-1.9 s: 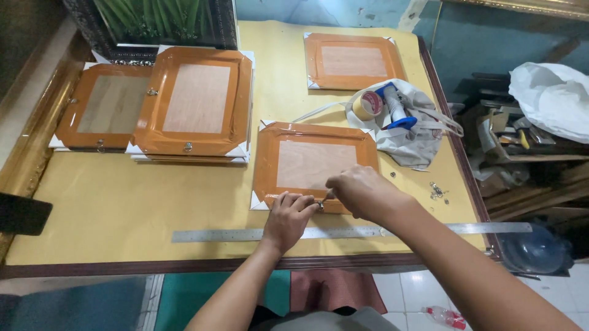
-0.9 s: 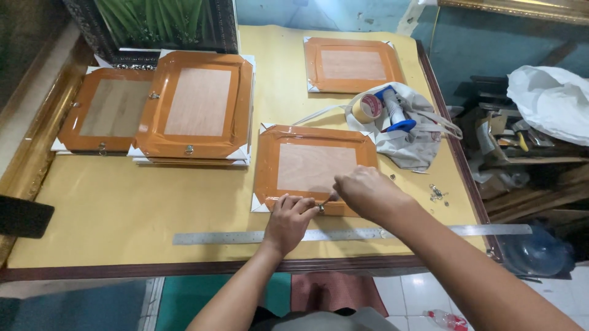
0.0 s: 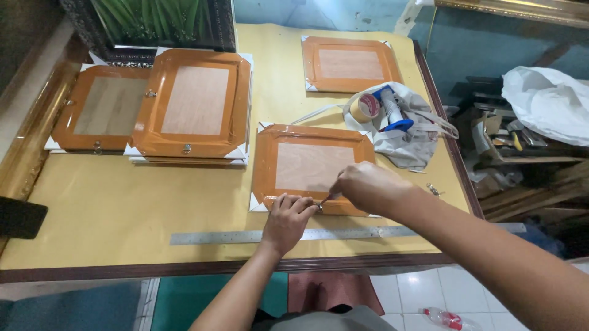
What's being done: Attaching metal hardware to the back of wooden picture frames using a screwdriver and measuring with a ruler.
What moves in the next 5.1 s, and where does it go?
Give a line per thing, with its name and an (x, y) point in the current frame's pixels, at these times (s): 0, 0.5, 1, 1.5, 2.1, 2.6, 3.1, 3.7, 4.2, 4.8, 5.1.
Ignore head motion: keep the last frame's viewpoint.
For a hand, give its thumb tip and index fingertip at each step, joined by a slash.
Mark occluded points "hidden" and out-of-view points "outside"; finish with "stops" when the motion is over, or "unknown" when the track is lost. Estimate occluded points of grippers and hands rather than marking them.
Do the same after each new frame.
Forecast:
red and gray screwdriver: (331, 196) (334, 200) (343, 199) (333, 199) (338, 195) (333, 198) (336, 192) (335, 194) (329, 198) (330, 199) (341, 198)
right hand: (349, 189)/(341, 198) (344, 205)/(342, 203) (349, 213)/(335, 183) (334, 195)/(345, 199) (346, 186)/(352, 194) (349, 200)/(342, 208) (351, 195)/(336, 177) (333, 194)/(343, 181) (332, 193)/(342, 199) (332, 194)/(339, 198) (362, 203)/(338, 195)

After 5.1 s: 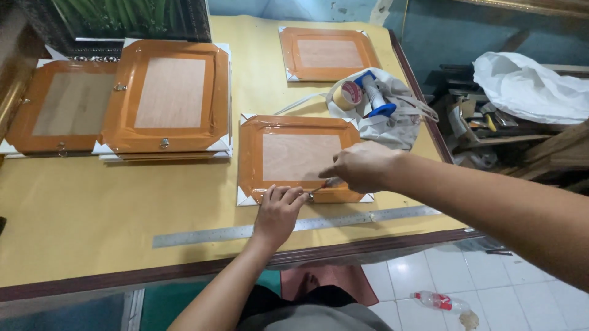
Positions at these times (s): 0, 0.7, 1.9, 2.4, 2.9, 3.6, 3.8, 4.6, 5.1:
red and gray screwdriver: (330, 183) (326, 181) (326, 179) (331, 176) (331, 172) (319, 179) stops
right hand: (352, 186)/(327, 180) (346, 174)/(333, 182) (341, 171)/(319, 183) (345, 172)/(324, 172) (331, 176)/(334, 162) (332, 180)/(321, 188) (320, 179)/(329, 174) (340, 173)/(331, 180) (339, 177)/(322, 182)

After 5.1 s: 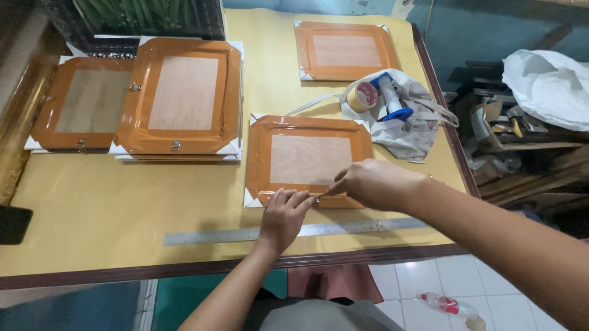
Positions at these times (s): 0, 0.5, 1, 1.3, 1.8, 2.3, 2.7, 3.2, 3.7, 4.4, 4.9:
right hand: (348, 192)/(331, 195) (346, 182)/(336, 186) (358, 188)/(339, 185) (333, 186)/(337, 181) (321, 189)/(329, 190) (330, 185)/(329, 186) (334, 184)/(328, 193) (327, 188)/(332, 189) (338, 184)/(333, 180) (331, 172)/(338, 169) (321, 181)/(332, 172)

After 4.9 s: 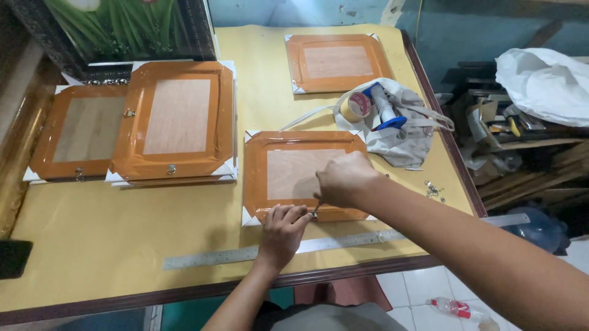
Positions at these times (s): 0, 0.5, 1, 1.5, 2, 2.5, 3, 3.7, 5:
red and gray screwdriver: (320, 202) (328, 200) (327, 204) (331, 201) (334, 198) (325, 204) (323, 204) (319, 208) (326, 207)
right hand: (318, 195)/(329, 185) (325, 194)/(343, 181) (332, 193)/(343, 191) (330, 200)/(341, 189) (338, 199)/(339, 182) (329, 197)/(339, 191) (326, 204)/(336, 193) (316, 205)/(334, 193) (349, 203)/(335, 208)

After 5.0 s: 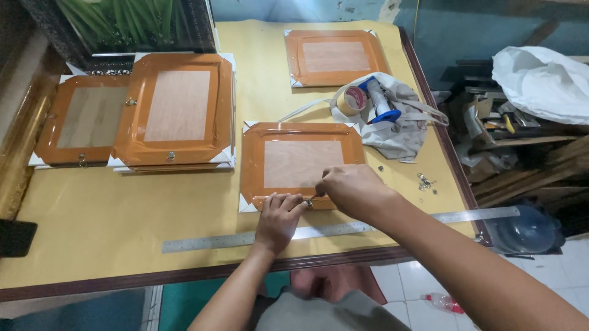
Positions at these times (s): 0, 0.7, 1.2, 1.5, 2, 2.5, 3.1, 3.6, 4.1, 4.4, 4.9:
right hand: (339, 190)/(326, 196) (310, 197)/(315, 194) (317, 196)/(320, 188) (333, 194)/(319, 189) (314, 190)/(323, 177) (333, 208)/(327, 189) (311, 195)/(323, 184) (309, 188)/(310, 200) (316, 186)/(308, 191) (303, 190)/(322, 176) (317, 185)/(323, 172)

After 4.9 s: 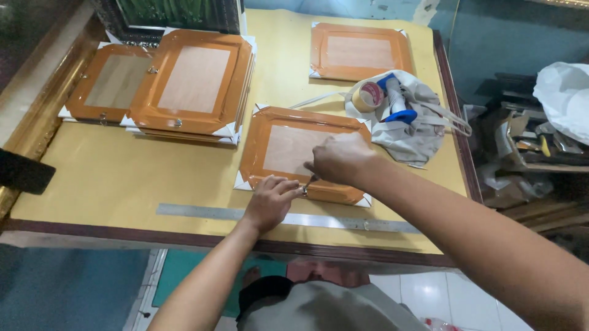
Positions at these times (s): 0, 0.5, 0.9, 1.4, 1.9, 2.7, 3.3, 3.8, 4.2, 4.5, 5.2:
orange-taped wooden picture frame: (306, 153) (306, 153) (306, 153) (306, 153) (306, 153) (306, 153) (306, 158) (329, 166) (331, 166) (318, 160) (298, 142)
red and gray screwdriver: (313, 178) (339, 164) (399, 168) (418, 159) stops
left hand: (292, 195)/(299, 192) (293, 202)/(300, 186) (313, 196)/(312, 192) (371, 179)/(370, 193) (404, 131)/(437, 104) (373, 192)/(367, 169) (318, 200)/(323, 203) (335, 205)/(340, 211) (299, 197)/(300, 203) (282, 175)/(284, 187) (271, 176)/(255, 154)
right hand: (312, 170)/(321, 159) (346, 142)/(352, 162) (419, 157)/(404, 161) (434, 166)/(435, 153) (448, 170)/(427, 148) (461, 172)/(440, 162) (384, 169)/(381, 166) (407, 168)/(405, 160) (420, 183)/(420, 182) (389, 204)/(378, 202) (322, 209)/(321, 203)

